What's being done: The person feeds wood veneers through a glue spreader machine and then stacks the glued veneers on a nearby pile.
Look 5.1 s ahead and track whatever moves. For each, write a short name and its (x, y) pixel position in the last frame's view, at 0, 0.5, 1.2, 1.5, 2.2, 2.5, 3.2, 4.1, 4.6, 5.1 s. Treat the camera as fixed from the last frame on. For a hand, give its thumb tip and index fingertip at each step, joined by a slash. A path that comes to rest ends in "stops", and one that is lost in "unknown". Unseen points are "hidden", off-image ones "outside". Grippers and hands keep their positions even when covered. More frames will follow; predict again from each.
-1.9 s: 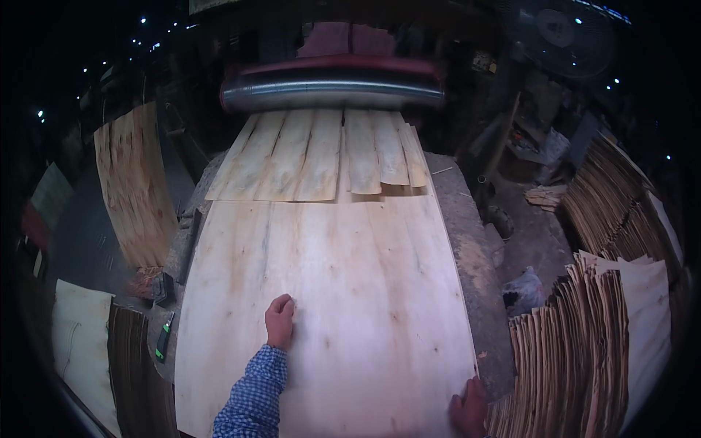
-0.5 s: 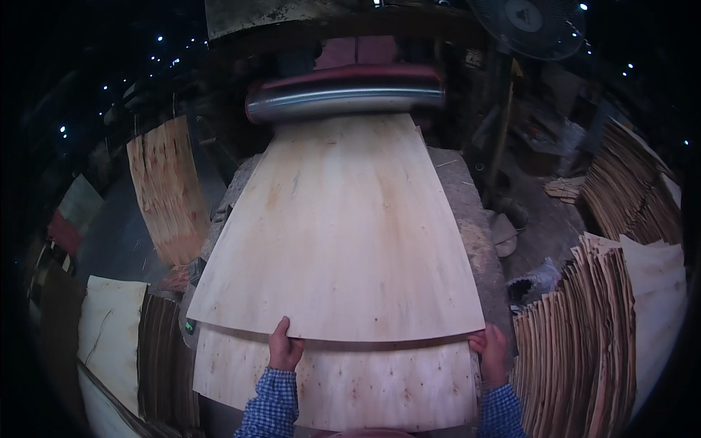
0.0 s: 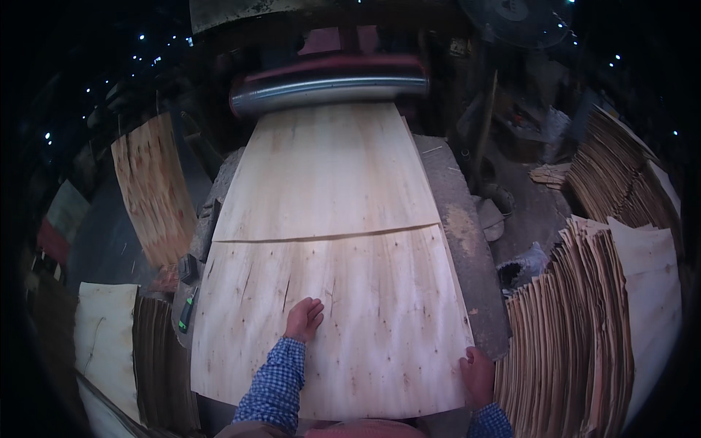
rippled veneer sheet with small knots and cracks: (331, 301) (329, 293) (327, 277) (321, 227) (329, 168) (329, 168) (329, 168) hidden hidden hidden
veneer sheet with brown knots and grey stains: hidden hidden hidden (343, 382) (331, 314) (328, 314) (334, 367) (301, 189) (356, 173) (356, 173)
seamed veneer sheet with small dark knots: hidden hidden hidden hidden hidden hidden hidden (334, 332) (326, 300) (336, 294)
left hand: (307, 298)/(314, 299) (263, 409)/(285, 423) (279, 407)/(287, 395) (275, 335)/(285, 332) (305, 324)/(315, 323) (298, 414)/(322, 423) (273, 417)/(273, 396) (288, 263)/(296, 264) (288, 400)/(302, 401) (263, 393)/(272, 381)
right hand: (462, 362)/(469, 353) (460, 330)/(446, 323) (479, 330)/(464, 321) (482, 306)/(467, 302) (470, 357)/(469, 349) (455, 341)/(441, 328) (491, 345)/(472, 335) (466, 361)/(472, 351) (439, 346)/(429, 333) (474, 336)/(466, 329)

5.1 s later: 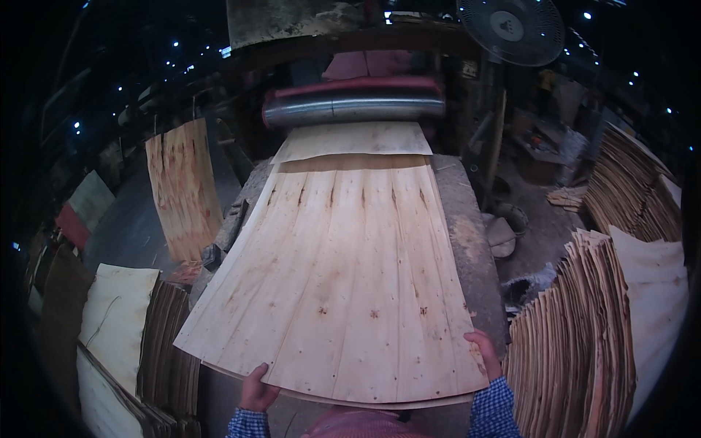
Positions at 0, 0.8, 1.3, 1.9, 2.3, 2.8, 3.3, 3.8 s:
seamed veneer sheet with small dark knots: (342, 274) (336, 200) (335, 174) (365, 143) (365, 143) hidden hidden hidden
plain tan veneer sheet: hidden (338, 360) (338, 360) (355, 280) (348, 262) (351, 220) (351, 181) (362, 162)
plain tan veneer sheet: hidden hidden hidden hidden hidden (344, 370) (344, 370) (343, 282)
left hand: (264, 366)/(275, 358) (272, 295)/(281, 290) (304, 250)/(311, 255) (274, 389)/(295, 393) (275, 378)/(282, 365) (270, 323)/(278, 316) (311, 242)/(316, 242) (296, 380)/(310, 383)
right hand: (470, 336)/(464, 330) (452, 346)/(453, 338) (465, 358)/(471, 349) (459, 327)/(447, 317) (472, 338)/(461, 333) (494, 299)/(479, 294) (464, 361)/(472, 348) (447, 332)/(440, 324)

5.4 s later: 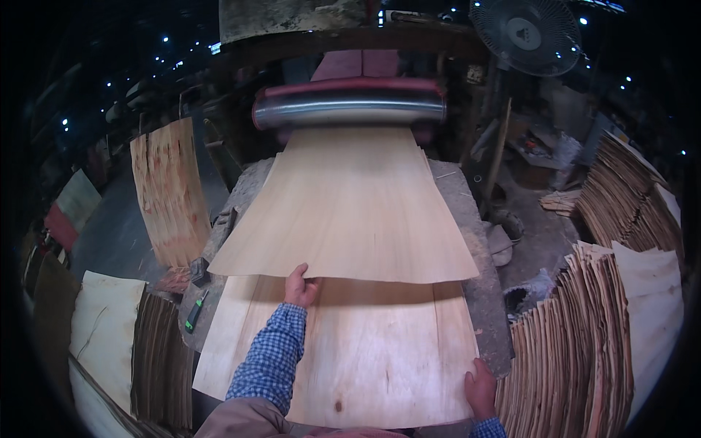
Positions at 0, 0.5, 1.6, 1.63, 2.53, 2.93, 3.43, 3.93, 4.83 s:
plain tan veneer sheet: (348, 203) (365, 185) (365, 185) (365, 185) hidden hidden hidden hidden hidden
veneer sheet with tan bands and one dark knot: (345, 339) (356, 312) (354, 277) (355, 270) (370, 181) (370, 181) (370, 181) hidden hidden
brown-streaked veneer sheet with notched corner: hidden hidden (352, 414) (352, 414) (343, 315) (351, 294) (355, 284) (347, 239) (365, 182)
wavy veneer sheet with reddish streaks: hidden hidden hidden hidden hidden hidden hidden (346, 385) (367, 313)
left hand: (304, 263)/(309, 261) (281, 367)/(291, 367) (288, 395)/(301, 390) (289, 389)/(302, 384) (288, 350)/(304, 348) (244, 399)/(264, 386) (267, 408)/(273, 393) (262, 329)/(266, 316) (288, 358)/(301, 358)
right hand: (469, 374)/(476, 363) (468, 367)/(463, 360) (470, 368)/(463, 365) (469, 368)/(462, 365) (467, 371)/(461, 359) (485, 357)/(474, 339) (493, 366)/(483, 348) (484, 337)/(472, 334) (480, 366)/(474, 361)

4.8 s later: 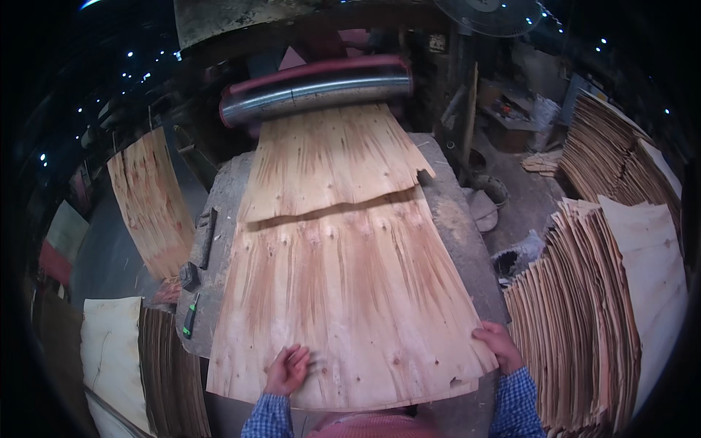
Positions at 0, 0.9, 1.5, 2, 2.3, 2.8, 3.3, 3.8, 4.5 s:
wavy veneer sheet with reddish streaks: (345, 290) (331, 278) (313, 193) (316, 162) (316, 162) (316, 162) hidden hidden hidden
veneer sheet with dark brown streaks: hidden (389, 399) (389, 399) (339, 297) (330, 285) (319, 269) (318, 238) (323, 217) (288, 250)
left hand: (283, 348)/(296, 346) (275, 393)/(279, 377) (279, 278)/(284, 271) (300, 296)/(310, 293) (304, 407)/(318, 413) (281, 390)/(288, 379) (283, 354)/(291, 347) (291, 324)/(301, 319) (293, 403)/(302, 399)
right hand: (475, 334)/(469, 329) (494, 318)/(482, 311) (456, 344)/(461, 330) (467, 348)/(465, 340) (454, 332)/(444, 321) (468, 340)/(459, 332) (465, 313)/(458, 308) (474, 370)/(470, 369) (338, 316)/(336, 312)

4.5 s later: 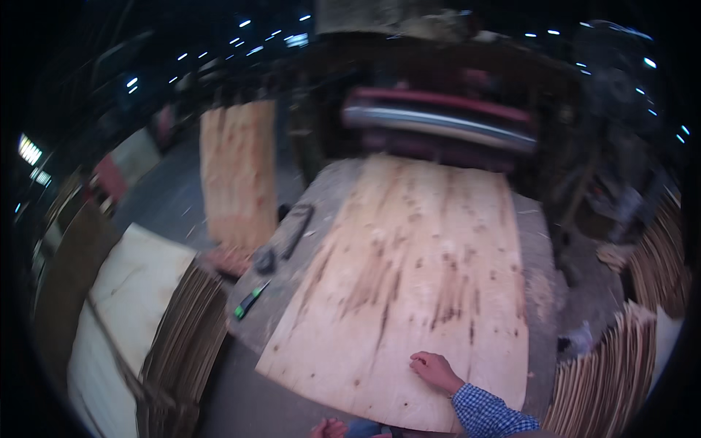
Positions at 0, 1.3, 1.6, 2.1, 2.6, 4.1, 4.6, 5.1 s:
bundle of pale speckled veneer sheets: hidden (101, 356) (101, 356) (95, 355) (83, 349) (93, 365) (117, 381) (124, 383)
left hand: (320, 413)/(333, 414) (178, 435)/(183, 433) (164, 433)/(172, 433) (165, 418)/(171, 413) (151, 419)/(155, 414) (168, 434)/(171, 430) outside outside
right hand: (423, 359)/(422, 354) (220, 339)/(224, 338) (188, 327)/(191, 327) (184, 340)/(194, 340) (140, 365)/(149, 370) (146, 354)/(151, 355) (191, 359)/(199, 361) (177, 359)/(185, 357)

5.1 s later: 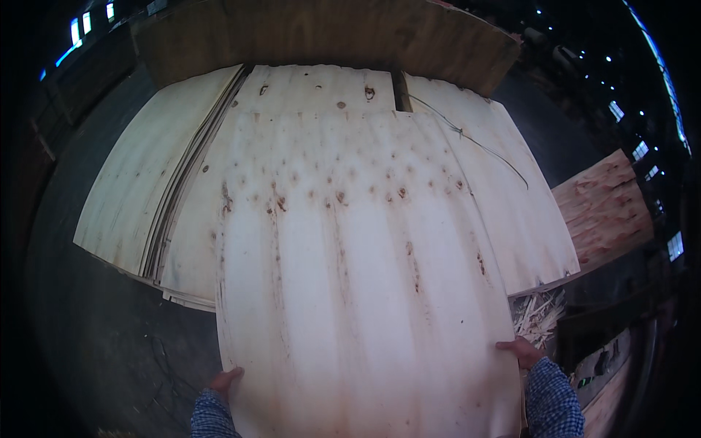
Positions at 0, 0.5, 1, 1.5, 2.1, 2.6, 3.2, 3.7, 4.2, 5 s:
bundle of pale speckled veneer sheets: (359, 268) (477, 345) (574, 406) hidden (607, 409) (609, 374) stops
bundle of cream veneer sheets with grey edge marks: (509, 181) (509, 181) (509, 181) (509, 181) (509, 181) (509, 181) (430, 142) (444, 134) (449, 204) (480, 326)
thin knotted tie string: (473, 141) (473, 141) (473, 141) (473, 141) (473, 141) (473, 141) (473, 141) (405, 82) (415, 115) (418, 140)
left hand: (240, 370)/(241, 372) (216, 408)/(209, 396) (377, 421)/(363, 396) outside/(585, 434) (575, 368)/(566, 361) (471, 360)/(466, 363) (381, 225)/(387, 231) (403, 201)/(396, 203) (242, 396)/(243, 381) (215, 427)/(240, 415)
right hand: (499, 344)/(496, 342) (503, 401)/(498, 395) outside unknown

